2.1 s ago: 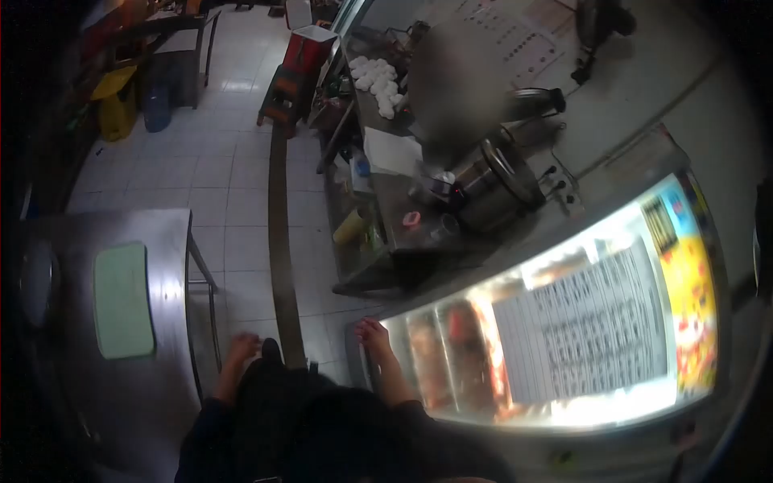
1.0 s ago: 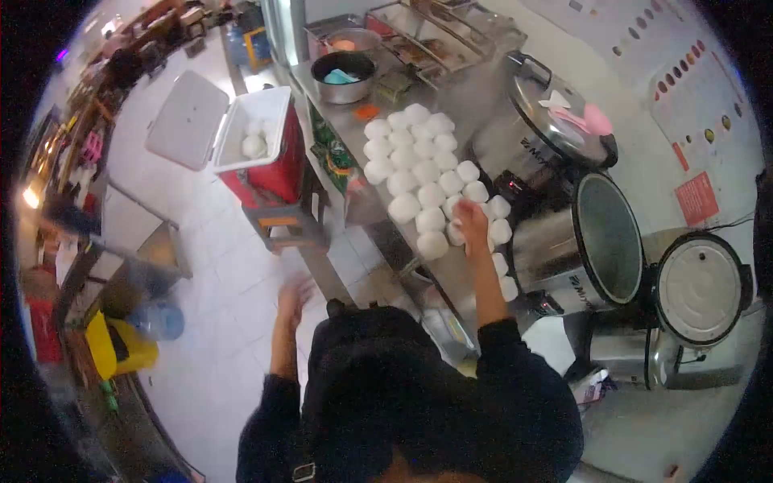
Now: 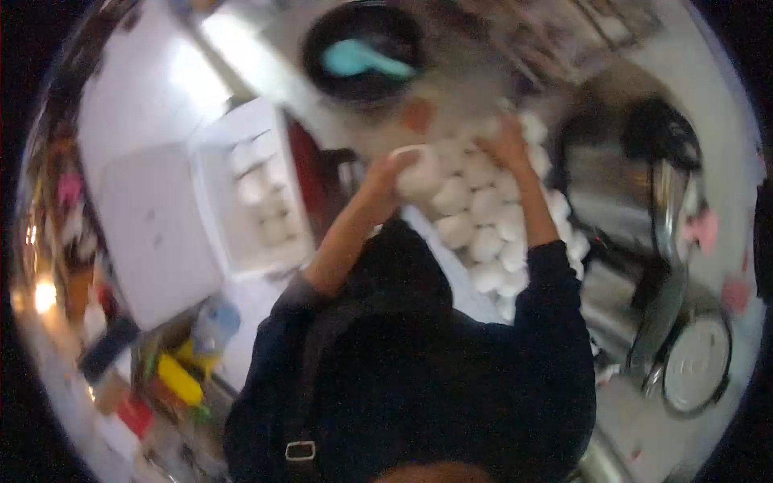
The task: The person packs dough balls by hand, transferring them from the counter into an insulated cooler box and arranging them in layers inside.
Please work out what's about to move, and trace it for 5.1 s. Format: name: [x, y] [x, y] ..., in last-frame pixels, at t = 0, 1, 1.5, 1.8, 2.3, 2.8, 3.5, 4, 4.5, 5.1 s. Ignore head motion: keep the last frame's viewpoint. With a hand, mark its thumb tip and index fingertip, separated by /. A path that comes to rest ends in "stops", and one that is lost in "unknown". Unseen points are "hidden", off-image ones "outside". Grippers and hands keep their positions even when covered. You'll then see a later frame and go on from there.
white dough ball: [417, 171] [236, 245] [280, 201] [281, 195] [286, 204] [277, 207] [267, 210] [297, 204] [278, 213] [272, 210]
white dough ball: [501, 128] [248, 258] hidden hidden hidden hidden [276, 196] [309, 188] [293, 196] [293, 196]
left hand: [418, 154]/[428, 150] [240, 251]/[235, 230] [241, 259]/[235, 254] [247, 260]/[237, 259] [242, 260]/[237, 255] [245, 260]/[239, 256] [243, 259]/[241, 256] [245, 260]/[243, 254] stops
right hand: [492, 134]/[508, 111] [230, 245]/[238, 227] [276, 188]/[295, 190] [278, 184]/[304, 189] [280, 187]/[304, 187] [281, 191]/[292, 199] [278, 183]/[290, 190] [296, 198]/[301, 196] [281, 213]/[285, 208] [277, 203]/[286, 197]

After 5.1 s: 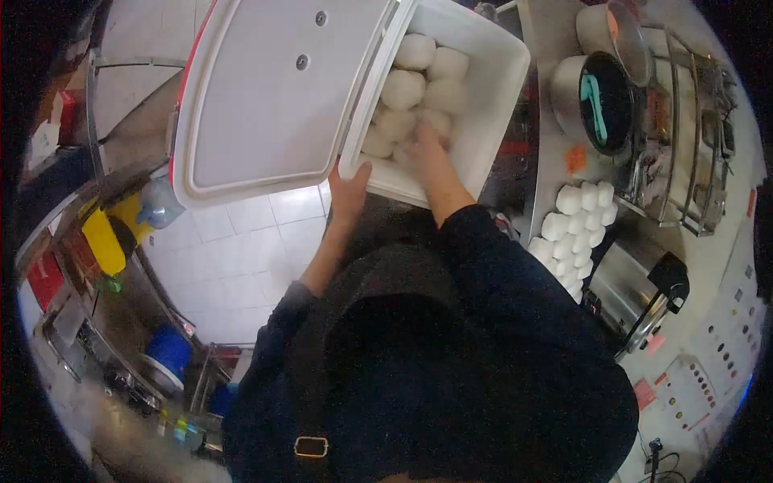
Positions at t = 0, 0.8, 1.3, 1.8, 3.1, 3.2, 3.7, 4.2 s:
white dough ball: [554, 226] [554, 226] [554, 226] hidden [555, 219] [559, 220] [535, 220] [541, 233]
white dough ball: [540, 250] [540, 250] [540, 250] [540, 250] [540, 250] [540, 250] [543, 252] [556, 254]
left hand: [368, 163]/[342, 153] [371, 162]/[346, 150] [371, 163]/[347, 152] [371, 163]/[355, 154] [525, 224]/[517, 216] [561, 236]/[554, 224] [553, 231]/[545, 216] [556, 246]/[552, 238]
right hand: [414, 118]/[416, 116] [418, 142]/[430, 125] [390, 102]/[394, 71] [416, 103]/[414, 68] [548, 225]/[571, 217] [551, 228]/[574, 219] [534, 253]/[553, 242] [541, 265]/[574, 255]

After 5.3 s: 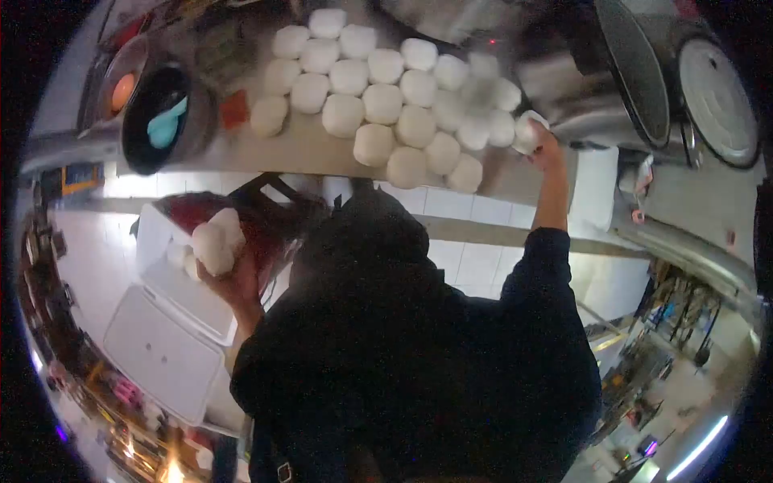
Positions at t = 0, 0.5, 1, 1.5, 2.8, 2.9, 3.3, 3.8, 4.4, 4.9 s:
white dough ball: [213, 250] [190, 328] [239, 375] [260, 380] [213, 328] [209, 333] [226, 361] [214, 342] [222, 307] [207, 301]
white dough ball: [227, 227] [190, 312] [234, 360] [254, 365] [197, 327] [190, 310] [239, 274] [215, 311] stops
white dough ball: [529, 132] [521, 130] [184, 302] [238, 278] [226, 307] stops
left hand: [197, 257]/[208, 231] [186, 338]/[187, 314] [234, 385]/[235, 357] [262, 391]/[257, 369] [211, 324]/[208, 316] [213, 331]/[210, 323] [229, 362]/[225, 352] [221, 351]/[218, 337] [221, 335]/[222, 331] [221, 333]/[221, 329]
right hand: [532, 124]/[528, 122] [527, 121]/[520, 109] [196, 308]/[187, 280] [250, 279]/[229, 266] [198, 327]/[192, 309] [188, 310]/[188, 290] [244, 270]/[232, 258] [210, 335]/[211, 324] [231, 311]/[220, 298] [228, 314]/[220, 295]

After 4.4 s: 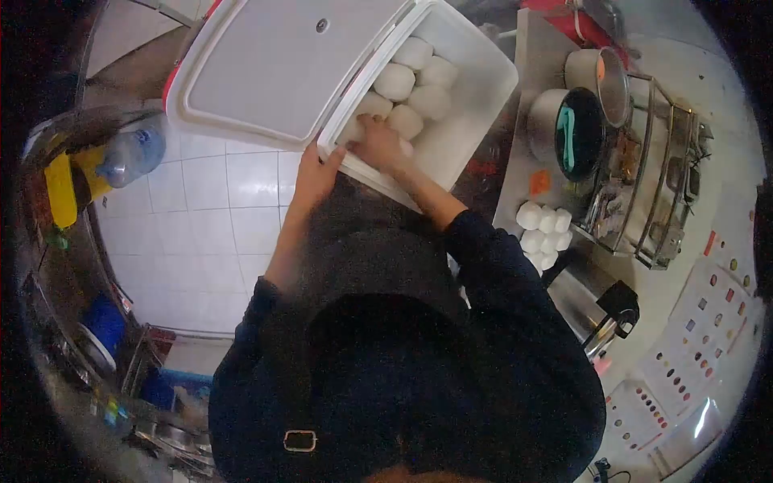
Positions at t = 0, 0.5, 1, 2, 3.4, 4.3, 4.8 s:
white dough ball: [360, 130] [372, 109] [376, 100] stops
white dough ball: [529, 215] [529, 215] [529, 215] [529, 215] [429, 122] [280, 195] [408, 156]
white dough ball: hidden hidden hidden hidden [492, 338] [416, 110] [433, 93]
left hand: [346, 148]/[328, 130] [346, 146]/[331, 128] [344, 146]/[327, 129] [339, 148]/[316, 136] [455, 137]/[446, 128] [268, 192]/[280, 180] [356, 171]/[350, 150]
right hand: [351, 142]/[363, 120] [353, 142]/[369, 122] [380, 115]/[397, 109] [407, 147]/[417, 130] [496, 340]/[494, 340] [405, 120]/[418, 93] [409, 160]/[405, 133]

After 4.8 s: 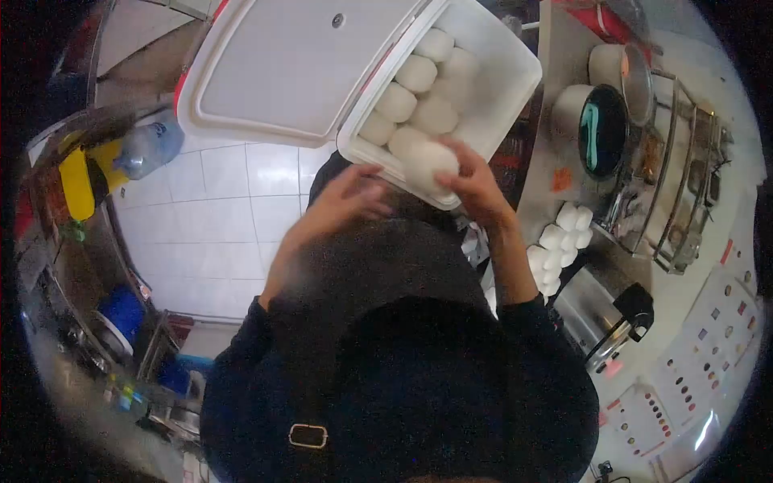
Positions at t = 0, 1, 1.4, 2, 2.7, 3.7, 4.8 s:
white dough ball: [430, 167] [429, 114] [444, 121] [452, 126] [461, 132] [436, 115] hidden
white dough ball: [435, 115] [435, 115] [435, 115] [462, 92] [467, 98] [460, 94] hidden
left hand: [378, 187]/[372, 162] [367, 148]/[342, 123] [356, 169]/[343, 160] [473, 99]/[458, 70] [457, 86]/[460, 71] [463, 74]/[462, 54] [520, 284]/[525, 276]
right hand: [430, 176]/[426, 144] [425, 128]/[426, 107] [496, 153]/[500, 146] [495, 269]/[497, 264] [465, 118]/[476, 107] [446, 107]/[461, 106] [480, 317]/[493, 327]

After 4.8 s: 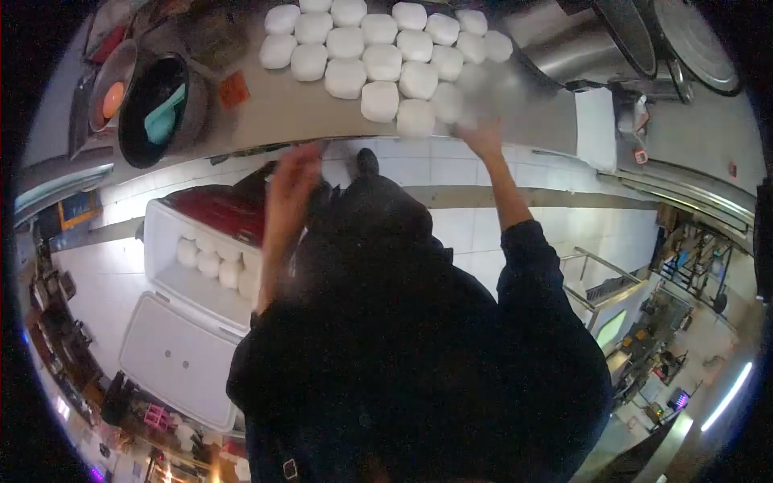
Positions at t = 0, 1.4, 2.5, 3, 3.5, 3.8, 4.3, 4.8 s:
white dough ball: [477, 115] [298, 129] [221, 282] [235, 272] [254, 251] [242, 270] [228, 284] [247, 265]
white dough ball: [496, 47] [501, 45] [432, 118] [490, 104] [448, 98] [314, 142] [163, 305] [214, 262]
left hand: [314, 170]/[311, 152] [277, 135]/[295, 127] [220, 281]/[220, 276] [234, 277]/[231, 264] [259, 257]/[242, 243] [255, 269]/[241, 257] [239, 283]/[229, 273] [259, 274]/[236, 263]
right hand: [458, 127]/[476, 105] [505, 36]/[499, 40] [444, 127]/[435, 104] [495, 107]/[496, 90] [466, 90]/[435, 75] [319, 121]/[290, 121] [156, 307]/[149, 282] [223, 270]/[216, 261]

